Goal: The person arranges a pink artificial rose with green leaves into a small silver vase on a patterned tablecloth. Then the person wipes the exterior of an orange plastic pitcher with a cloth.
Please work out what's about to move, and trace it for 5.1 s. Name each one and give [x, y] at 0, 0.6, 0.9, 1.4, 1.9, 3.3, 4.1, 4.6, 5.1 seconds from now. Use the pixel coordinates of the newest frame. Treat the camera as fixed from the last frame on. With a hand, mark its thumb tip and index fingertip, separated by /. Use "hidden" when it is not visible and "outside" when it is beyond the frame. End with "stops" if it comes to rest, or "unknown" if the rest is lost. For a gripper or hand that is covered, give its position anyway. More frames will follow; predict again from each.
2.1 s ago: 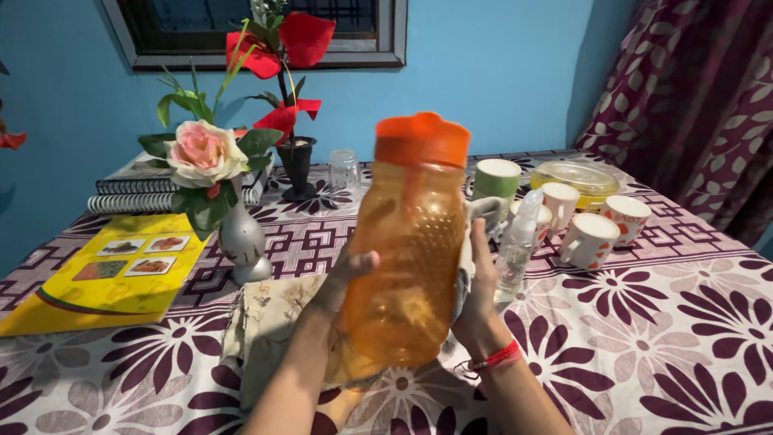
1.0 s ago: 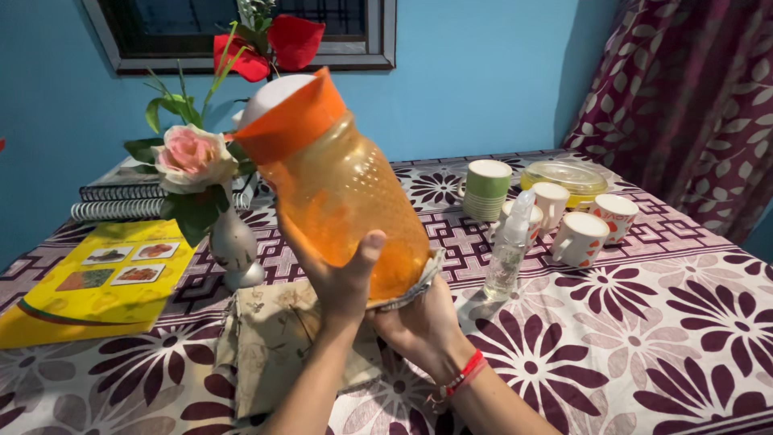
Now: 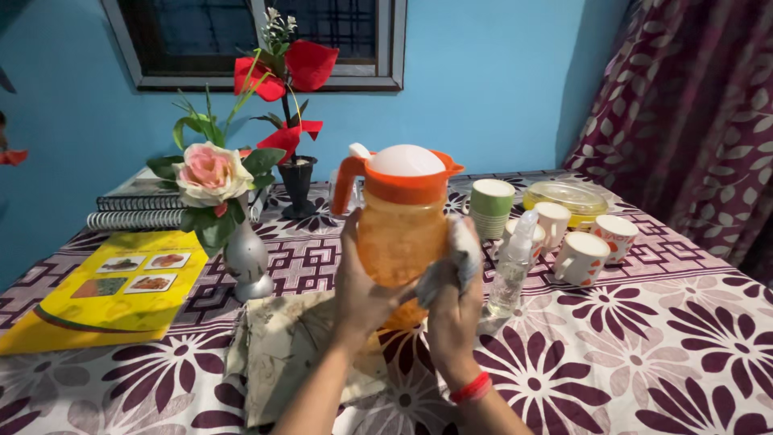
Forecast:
orange plastic pitcher: [402, 233] [413, 244] [411, 247] [390, 239] [383, 245] [390, 252] [402, 261] [405, 262] [366, 242]
grey-white wiping cloth with blue stripes: [457, 256] [475, 201] [472, 207] [424, 273] [428, 269] [431, 241] [461, 215] [461, 247] [408, 245]
left hand: [427, 278]/[362, 208] [441, 294]/[388, 216] [435, 300]/[384, 214] [395, 294]/[374, 212] [406, 270]/[362, 184] [402, 295]/[369, 200] [413, 300]/[378, 197] [416, 299]/[384, 205] [386, 277]/[360, 208]
right hand: [442, 266]/[461, 223] [475, 190]/[451, 185] [469, 204]/[470, 183] [426, 308]/[427, 256] [459, 265]/[442, 253] [436, 251]/[433, 228] [472, 213]/[450, 199] [459, 257]/[450, 229] [410, 251]/[428, 213]

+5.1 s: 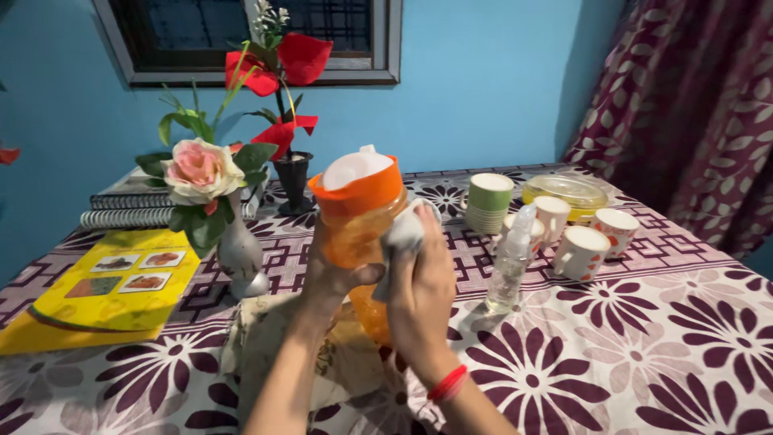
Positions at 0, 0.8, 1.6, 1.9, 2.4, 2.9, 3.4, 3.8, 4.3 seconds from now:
orange plastic pitcher: [360, 237] [383, 263] [364, 265] [376, 274] [362, 252] [368, 257] [371, 255] [371, 246] [365, 224]
grey-white wiping cloth with blue stripes: [402, 239] [445, 221] [407, 256] [431, 257] [433, 267] [443, 196] [463, 248] [456, 258] [437, 259]
left hand: [380, 272]/[354, 202] [352, 243]/[342, 191] [336, 241]/[353, 213] [352, 250]/[359, 214] [343, 246]/[339, 204] [365, 256]/[354, 214] [366, 258]/[352, 206] [351, 235]/[330, 203] [394, 252]/[350, 195]
right hand: [405, 245]/[423, 206] [437, 229]/[425, 210] [401, 267]/[404, 222] [436, 256]/[401, 251] [447, 247]/[426, 240] [438, 204]/[437, 195] [468, 249]/[442, 255] [454, 250]/[431, 248] [435, 275]/[425, 252]

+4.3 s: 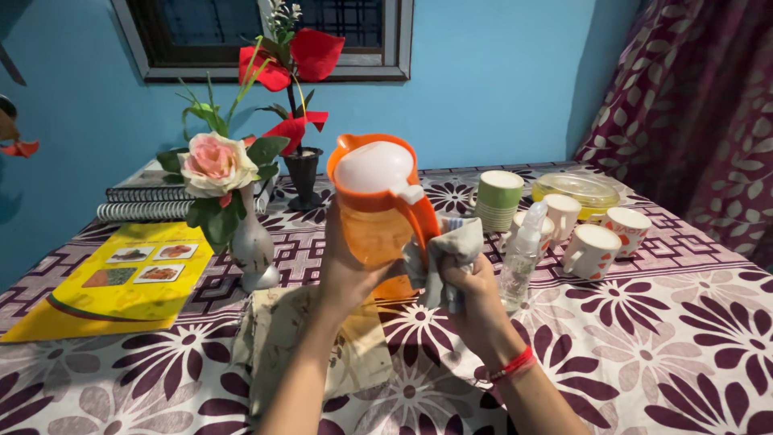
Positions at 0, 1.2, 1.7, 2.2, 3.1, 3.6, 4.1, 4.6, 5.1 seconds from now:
orange plastic pitcher: [377, 220] [389, 215] [392, 214] [392, 215] [409, 223] [399, 196] [397, 233] [383, 221] [396, 233]
grey-white wiping cloth with blue stripes: [447, 256] [448, 245] [443, 214] [436, 235] [457, 247] [394, 228] [450, 214] [423, 259] [451, 248]
left hand: [405, 249]/[363, 191] [422, 244]/[368, 182] [424, 245]/[373, 185] [426, 248]/[369, 186] [434, 254]/[363, 204] [416, 257]/[387, 203] [421, 265]/[380, 209] [403, 246]/[377, 201] [387, 250]/[379, 211]
right hand: [445, 271]/[435, 249] [467, 266]/[459, 230] [458, 233]/[451, 198] [457, 256]/[460, 253] [456, 256]/[484, 213] [391, 259]/[405, 196] [445, 215]/[430, 207] [418, 254]/[421, 242] [449, 238]/[428, 228]

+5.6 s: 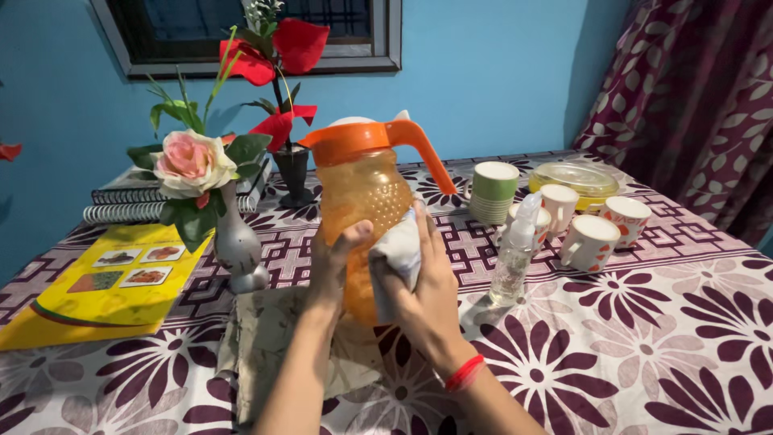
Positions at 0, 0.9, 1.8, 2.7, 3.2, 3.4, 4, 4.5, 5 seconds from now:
orange plastic pitcher: [366, 211] [396, 209] [406, 242] [398, 232] [371, 216] [377, 210] [312, 173] [335, 179] [350, 184]
grey-white wiping cloth with blue stripes: [396, 259] [443, 245] [474, 230] [452, 193] [436, 226] [448, 230] [412, 267] [427, 264] [449, 245]
left hand: [361, 230]/[359, 205] [360, 217]/[362, 205] [389, 248]/[387, 217] [394, 244]/[378, 201] [346, 221]/[350, 212] [369, 228]/[354, 204] [354, 214]/[262, 183] [383, 223]/[292, 168] [395, 234]/[310, 173]
right hand: [390, 265]/[421, 211] [415, 250]/[440, 217] [477, 223]/[445, 212] [450, 178]/[423, 182] [432, 224]/[406, 217] [445, 217]/[415, 214] [407, 248]/[369, 241] [434, 228]/[386, 224] [432, 239]/[414, 242]

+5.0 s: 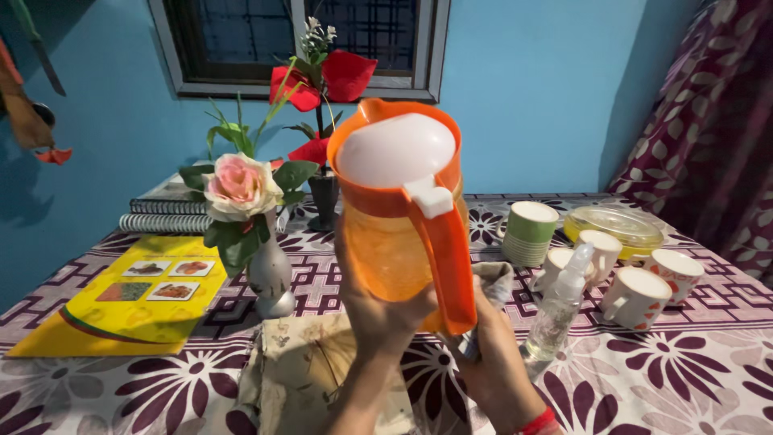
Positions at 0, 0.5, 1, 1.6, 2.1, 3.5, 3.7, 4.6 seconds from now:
orange plastic pitcher: [399, 224] [431, 266] [430, 267] [449, 276] [447, 273] [440, 273] [447, 280] [397, 243]
grey-white wiping cloth with blue stripes: [489, 290] [512, 286] [462, 307] [496, 293] [489, 295] [477, 267] [510, 247] [468, 285]
left hand: [445, 282]/[356, 208] [398, 275]/[420, 266] [423, 278]/[426, 254] [406, 266]/[409, 240] [446, 300]/[425, 243] [442, 296]/[422, 241] [445, 304]/[429, 245] [386, 270]/[385, 232]
right hand: [471, 282]/[450, 283] [507, 279]/[467, 271] [449, 312]/[490, 234] [499, 281]/[482, 273] [485, 288]/[472, 276] [471, 261]/[516, 203] [505, 234]/[515, 201] [464, 282]/[448, 268]

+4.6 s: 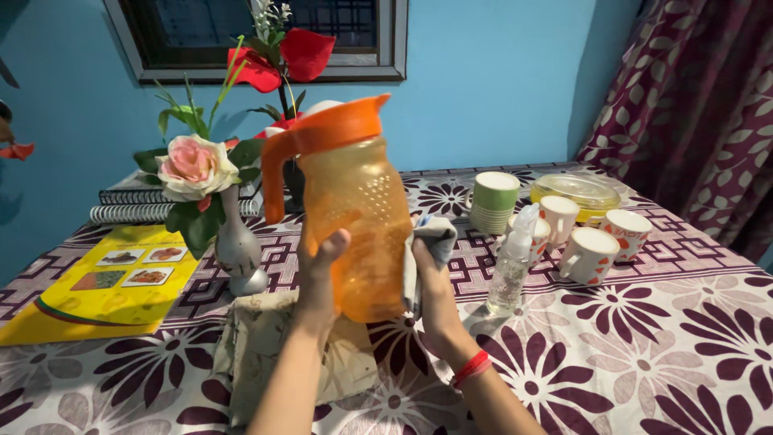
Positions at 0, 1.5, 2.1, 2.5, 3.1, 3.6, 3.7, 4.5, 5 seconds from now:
orange plastic pitcher: [355, 211] [384, 240] [383, 244] [364, 238] [388, 236] [384, 219] [396, 228] [396, 219] [396, 219]
grey-white wiping cloth with blue stripes: [428, 250] [451, 253] [450, 255] [396, 285] [459, 252] [442, 260] [452, 257] [416, 250] [353, 260]
left hand: [343, 235]/[345, 202] [374, 251]/[376, 215] [369, 251]/[380, 240] [367, 241]/[369, 217] [373, 249]/[377, 220] [410, 255]/[354, 203] [421, 262]/[369, 207] [401, 253]/[399, 235] [308, 227]/[324, 234]
right hand: [422, 246]/[410, 236] [439, 250]/[419, 237] [440, 250]/[415, 243] [389, 298]/[420, 233] [448, 249]/[426, 243] [446, 247]/[425, 250] [449, 247]/[433, 252] [394, 305]/[424, 235] [425, 253]/[460, 222]

